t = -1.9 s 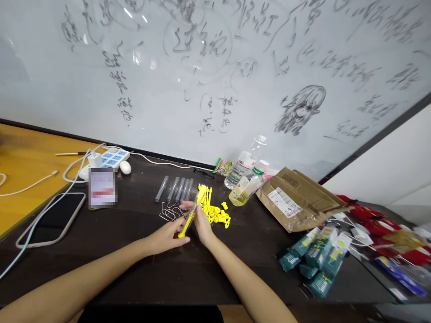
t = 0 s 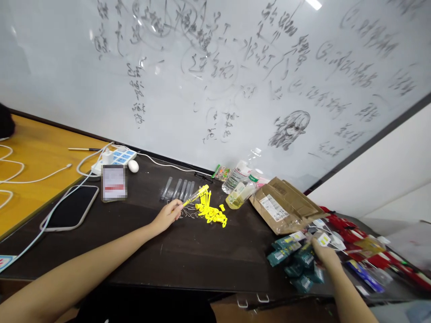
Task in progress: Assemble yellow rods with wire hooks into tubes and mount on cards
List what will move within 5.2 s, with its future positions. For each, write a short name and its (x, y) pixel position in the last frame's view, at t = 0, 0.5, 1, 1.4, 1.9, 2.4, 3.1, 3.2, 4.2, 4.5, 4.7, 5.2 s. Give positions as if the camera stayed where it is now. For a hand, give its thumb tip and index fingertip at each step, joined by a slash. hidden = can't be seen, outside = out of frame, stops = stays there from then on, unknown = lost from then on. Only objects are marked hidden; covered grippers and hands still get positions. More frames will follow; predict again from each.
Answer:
clear tube spring scale with yellow ends: (191, 198) (190, 197) (181, 198) (173, 180) (187, 200) (188, 203) (189, 206) (189, 207) (172, 188) (172, 194) (173, 195) (175, 200)
long green and white box: (319, 249) (268, 227) (208, 201) (202, 210) (202, 222) (203, 221) (199, 221) (199, 221) (216, 211) (216, 211) (214, 213) (212, 216)
left hand: (183, 206)/(182, 210) (179, 201)/(179, 207) (165, 187)/(164, 197) (167, 184)/(166, 184) (183, 206)/(183, 200) (185, 208)/(184, 204) (185, 211)/(186, 208) (185, 212)/(185, 208) (165, 184)/(165, 188) (166, 188)/(164, 192) (167, 189)/(164, 194) (168, 191)/(165, 196)

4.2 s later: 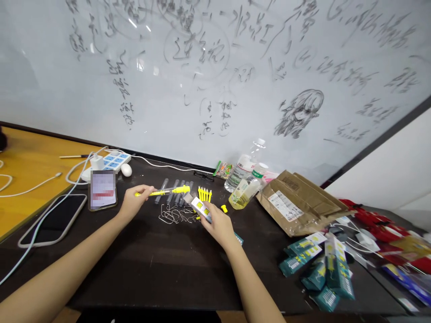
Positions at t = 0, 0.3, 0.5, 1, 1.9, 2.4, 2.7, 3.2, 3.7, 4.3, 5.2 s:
clear tube spring scale with yellow ends: (163, 192) (164, 198) (164, 200) (166, 205) (174, 215) (179, 204) (176, 207) (176, 209) (175, 215) hidden hidden
long green and white box: (209, 216) (210, 217) (208, 219) (206, 222) (197, 225) (202, 224) (200, 224) (201, 224) (198, 227) stops
left hand: (154, 188)/(155, 192) (156, 192)/(155, 197) (157, 193)/(155, 199) (158, 195)/(155, 201) (171, 211)/(172, 205) (164, 197)/(169, 205) (165, 196)/(164, 207) (168, 203)/(165, 207) (173, 215)/(173, 215) (174, 219)/(175, 218) (173, 218)/(178, 219)
right hand: (203, 216)/(203, 204) (203, 217)/(200, 204) (201, 218)/(198, 205) (200, 224)/(195, 210) (189, 228)/(186, 214) (194, 221)/(193, 210) (192, 223)/(192, 211) (192, 225)/(191, 213) (189, 229)/(187, 216) stops

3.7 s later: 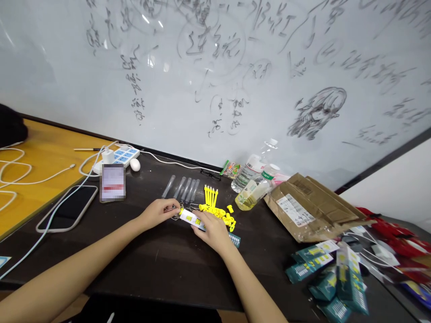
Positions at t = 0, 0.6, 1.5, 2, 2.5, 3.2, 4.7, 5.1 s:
left hand: (180, 211)/(179, 212) (180, 215)/(181, 214) (179, 214)/(184, 216) (180, 211)/(179, 211) (180, 214)/(181, 215) (178, 225)/(183, 218) (180, 207)/(185, 199) (179, 213)/(186, 201)

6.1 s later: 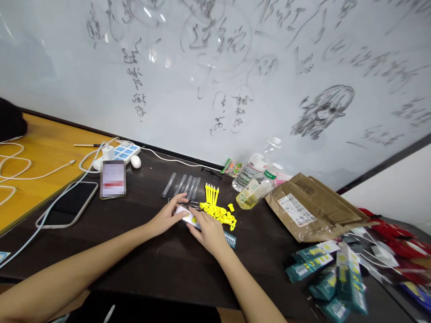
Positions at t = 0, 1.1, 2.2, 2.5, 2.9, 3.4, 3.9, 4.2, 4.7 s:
long green and white box: (199, 224) (170, 214) (175, 204) (312, 191) (281, 202) (261, 207) (265, 213) stops
left hand: (185, 212)/(188, 196) (159, 180)/(158, 184) (163, 187)/(159, 170) (174, 201)/(178, 186) (173, 198)/(177, 198) (167, 194)/(172, 195) (166, 196)/(172, 191) (166, 196)/(170, 190) (160, 194)/(167, 191)
right hand: (189, 225)/(189, 210) (181, 251)/(189, 234) (179, 236)/(182, 226) (269, 209)/(266, 199) (277, 213)/(268, 211) (276, 220)/(272, 215) (235, 202)/(230, 200) (233, 204)/(229, 201) (227, 205)/(224, 203)

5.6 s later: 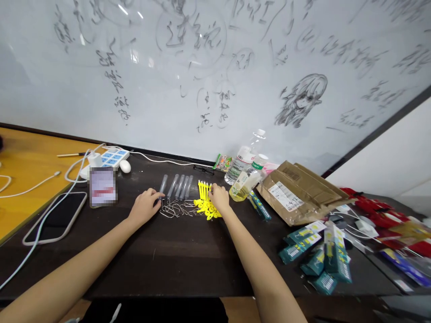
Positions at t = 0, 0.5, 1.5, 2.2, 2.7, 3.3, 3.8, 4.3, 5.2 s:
yellow plastic rod: (210, 191) (187, 211) (180, 209) (182, 213) (179, 218) (179, 218) (179, 216) (178, 219) (173, 210)
small yellow plastic cap: hidden hidden (207, 207) (190, 213) (186, 218) (184, 218) (185, 216) (183, 219) (179, 208)
left hand: (160, 200)/(164, 196) (177, 214)/(185, 203) (173, 213)/(180, 211) (177, 217)/(180, 216) (178, 220)/(178, 223) (178, 219)/(177, 222) (179, 219)/(178, 221) (179, 222)/(179, 224) (177, 213)/(182, 201)
right hand: (211, 193)/(211, 191) (190, 211)/(189, 211) (207, 209)/(206, 208) (191, 214)/(192, 211) (187, 218)/(189, 215) (188, 221)/(187, 217) (185, 221)/(186, 215) (184, 223)/(182, 217) (195, 214)/(191, 210)

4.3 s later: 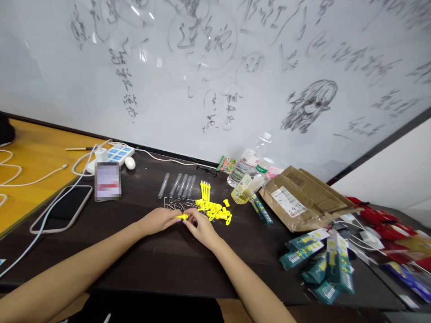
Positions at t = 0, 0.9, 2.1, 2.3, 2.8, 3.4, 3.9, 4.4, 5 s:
yellow plastic rod: (180, 216) (175, 207) (177, 210) (176, 209) (176, 209) (175, 212) (177, 213) (181, 219) (185, 221)
small yellow plastic cap: (185, 217) (181, 206) (179, 210) (179, 208) (178, 209) (177, 212) (180, 213) (184, 219) (187, 220)
left hand: (181, 219)/(180, 221) (179, 210)/(184, 199) (180, 214)/(179, 208) (179, 213)/(179, 207) (179, 214)/(180, 208) (178, 218)/(179, 211) (177, 219)/(183, 212) (178, 221)/(184, 220) (178, 221)/(186, 218)
right hand: (185, 221)/(183, 215) (196, 212)/(192, 209) (188, 216)/(190, 214) (186, 214)/(189, 212) (191, 213)/(192, 214) (198, 213)/(191, 209) (191, 216)/(190, 216) (190, 220)/(190, 221) (188, 221)/(189, 222)

